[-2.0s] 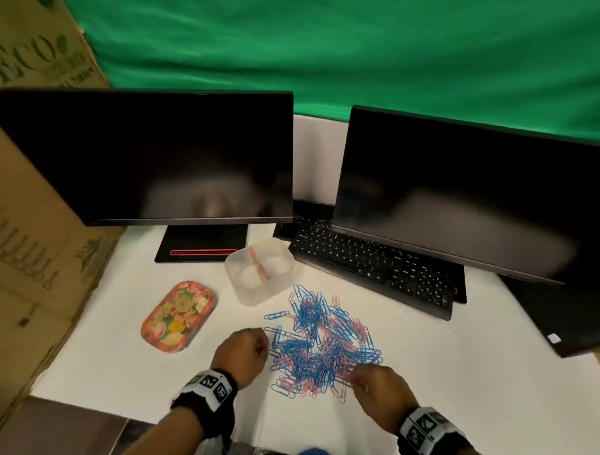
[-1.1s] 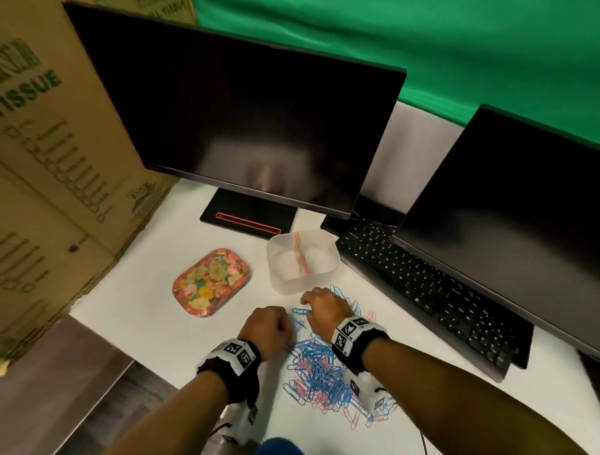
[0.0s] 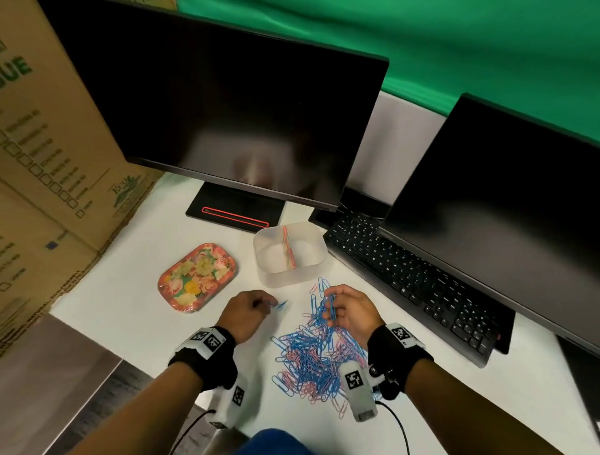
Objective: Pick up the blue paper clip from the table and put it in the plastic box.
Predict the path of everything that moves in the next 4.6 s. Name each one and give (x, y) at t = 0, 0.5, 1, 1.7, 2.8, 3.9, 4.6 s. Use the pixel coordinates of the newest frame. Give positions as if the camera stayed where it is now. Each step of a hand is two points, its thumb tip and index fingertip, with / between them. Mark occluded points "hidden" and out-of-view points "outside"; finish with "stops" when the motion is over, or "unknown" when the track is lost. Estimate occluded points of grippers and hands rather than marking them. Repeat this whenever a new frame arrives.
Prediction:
blue paper clip: (279, 306) (278, 302) (276, 298) (265, 250) hidden hidden hidden
small bunch of blue paper clips: (331, 308) hidden hidden (296, 253) (274, 256) stops
left hand: (264, 307)/(275, 308) (270, 285)/(271, 310) (276, 290)/(285, 296) (263, 240)/(270, 238) (277, 339)/(276, 336) (264, 316)/(268, 314) (264, 339)/(266, 340)
right hand: (333, 305)/(324, 296) (333, 283)/(333, 280) (335, 292)/(332, 286) (286, 245)/(283, 244) (312, 355)/(308, 341) (321, 335)/(319, 334) (320, 329)/(315, 328)

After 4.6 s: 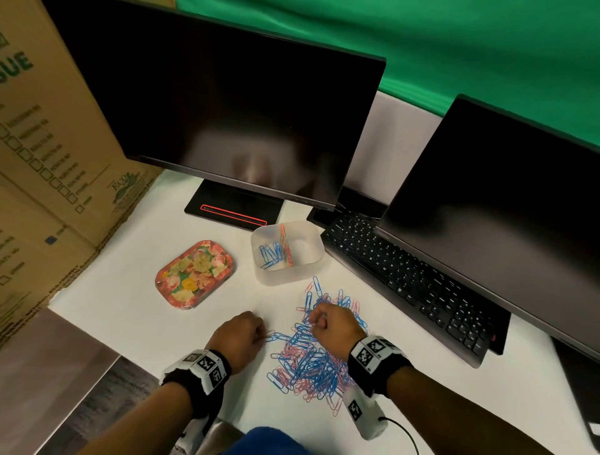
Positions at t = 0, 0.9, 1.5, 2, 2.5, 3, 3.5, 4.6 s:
small bunch of blue paper clips: (270, 336) (258, 315) (267, 319) (275, 250) hidden hidden hidden hidden
small bunch of blue paper clips: hidden (310, 316) (317, 313) (307, 266) (281, 230) hidden hidden hidden
left hand: (260, 336)/(262, 337) (256, 321)/(260, 326) (273, 301)/(278, 309) (273, 232)/(275, 235) (250, 248)/(259, 248) (282, 335)/(287, 327) (275, 379)/(300, 360) (288, 353)/(296, 354)
right hand: (316, 327)/(311, 326) (301, 323)/(300, 324) (310, 305)/(307, 303) (299, 258)/(294, 253) (281, 236)/(271, 233) (305, 287)/(294, 286) (324, 419)/(315, 373) (322, 343)/(318, 347)

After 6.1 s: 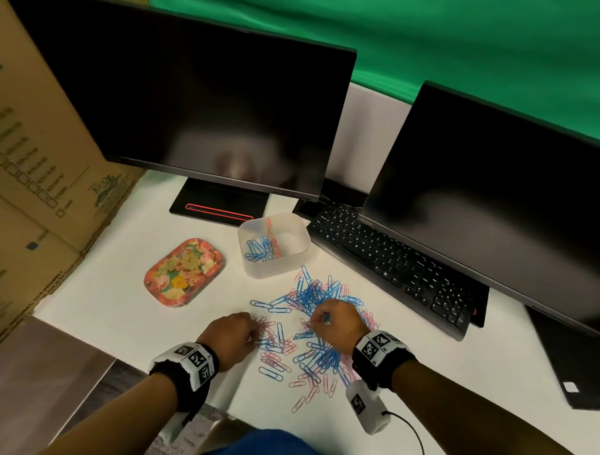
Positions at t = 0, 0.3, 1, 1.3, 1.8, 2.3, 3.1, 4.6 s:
small bunch of blue paper clips: hidden hidden hidden (288, 299) (284, 295) (282, 294) (288, 299) (306, 317)
small bunch of blue paper clips: (325, 318) (328, 305) (312, 310) (312, 306) (314, 305) (321, 305) hidden (322, 302)
left hand: (257, 341)/(257, 338) (252, 339)/(248, 342) (291, 297)/(291, 299) (310, 304)/(305, 314) (293, 297)/(296, 304) (293, 292)/(295, 299) (297, 298)/(294, 308) (311, 323)/(311, 327)
right hand: (313, 323)/(311, 325) (314, 309)/(314, 310) (316, 309)/(315, 307) (312, 306)/(313, 304) (316, 310)/(312, 302) (314, 306)/(309, 306) (313, 309)/(310, 317) (309, 299)/(299, 303)

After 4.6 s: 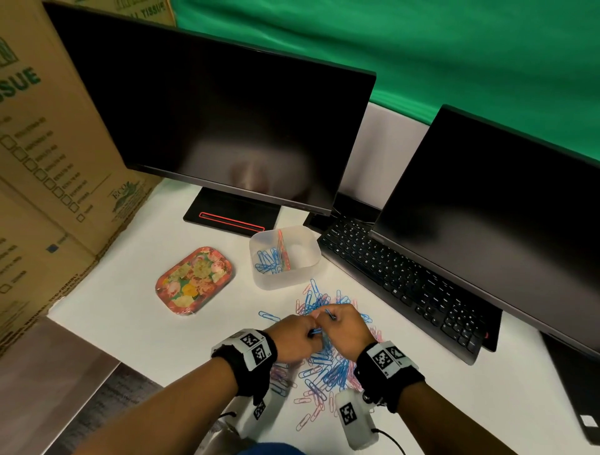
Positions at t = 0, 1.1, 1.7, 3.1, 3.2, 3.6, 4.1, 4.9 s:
small bunch of blue paper clips: (314, 332) (306, 321) (304, 311) (311, 289) (313, 290) (312, 301) (313, 308) (283, 288)
small bunch of blue paper clips: (331, 317) (338, 336) (327, 317) (331, 281) (331, 284) (326, 295) (329, 292) (322, 280)
left hand: (320, 339)/(320, 342) (315, 326)/(312, 333) (325, 310)/(320, 321) (319, 284)/(325, 287) (318, 287)/(323, 292) (317, 298)/(322, 299) (312, 312)/(318, 309) (301, 321)/(305, 318)
right hand: (318, 313)/(307, 317) (326, 326)/(313, 336) (331, 311)/(324, 332) (337, 285)/(340, 308) (334, 286)/(340, 309) (329, 280)/(333, 319) (331, 284)/(338, 295) (323, 283)/(322, 291)

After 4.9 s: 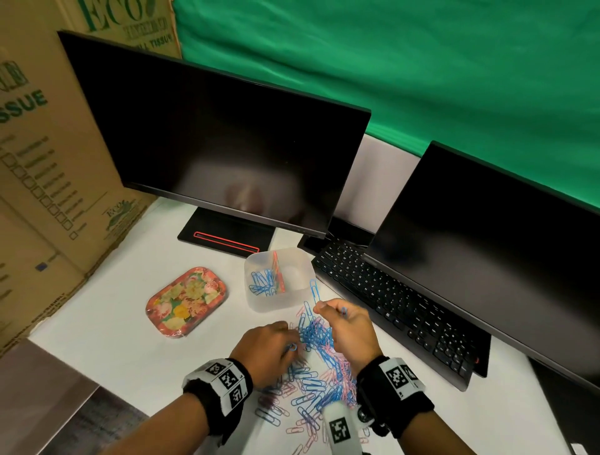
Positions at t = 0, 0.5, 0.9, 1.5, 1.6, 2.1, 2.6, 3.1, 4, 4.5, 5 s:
small bunch of blue paper clips: (278, 311) (261, 299) (250, 271) hidden hidden hidden hidden hidden hidden hidden hidden
small bunch of blue paper clips: (317, 304) (294, 279) (269, 279) hidden hidden hidden hidden hidden hidden hidden hidden
small bunch of blue paper clips: hidden hidden hidden hidden hidden hidden hidden hidden (257, 331) (256, 280) hidden
small bunch of blue paper clips: hidden hidden hidden hidden hidden hidden hidden hidden (309, 361) (277, 280) hidden
left hand: (295, 345)/(299, 342) (265, 281)/(273, 294) (253, 249)/(257, 264) (262, 329)/(272, 331) (264, 336)/(273, 329) (260, 338)/(255, 336) (250, 343)/(264, 342) (276, 409)/(276, 408) (260, 322)/(270, 317) (258, 263)/(263, 265) (276, 291)/(281, 293)
right hand: (318, 307)/(317, 315) (281, 284)/(289, 295) (270, 270)/(269, 272) (294, 338)/(287, 341) (289, 341)/(281, 339) (285, 345)/(274, 334) (302, 340)/(297, 340) (308, 397)/(309, 399) (308, 353)/(300, 350) (278, 272)/(271, 267) (300, 293)/(291, 288)

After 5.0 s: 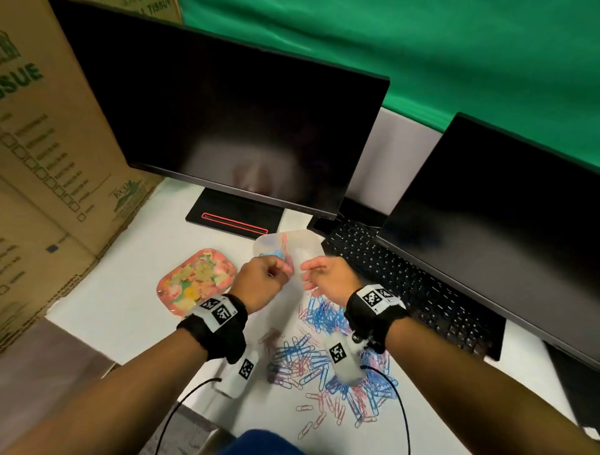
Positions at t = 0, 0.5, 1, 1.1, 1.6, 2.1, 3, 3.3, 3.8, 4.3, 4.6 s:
tangled blue paper clips: hidden hidden (294, 339) (295, 335) (313, 314) (300, 261) hidden hidden hidden hidden hidden
left hand: (286, 274)/(291, 276) (284, 347)/(287, 345) (282, 344)/(291, 339) (288, 345)/(293, 337) (309, 335)/(312, 307) (294, 266)/(300, 266) (296, 334)/(308, 334) (290, 345)/(297, 347) (286, 343)/(290, 342) stops
right hand: (310, 276)/(301, 271) (312, 342)/(300, 326) (302, 336)/(299, 337) (304, 331)/(300, 328) (325, 307)/(319, 316) (326, 287)/(318, 283) (339, 382)/(332, 384) (347, 398)/(342, 396) (332, 395)/(330, 395) (339, 384)/(322, 374) (335, 367)/(329, 369)

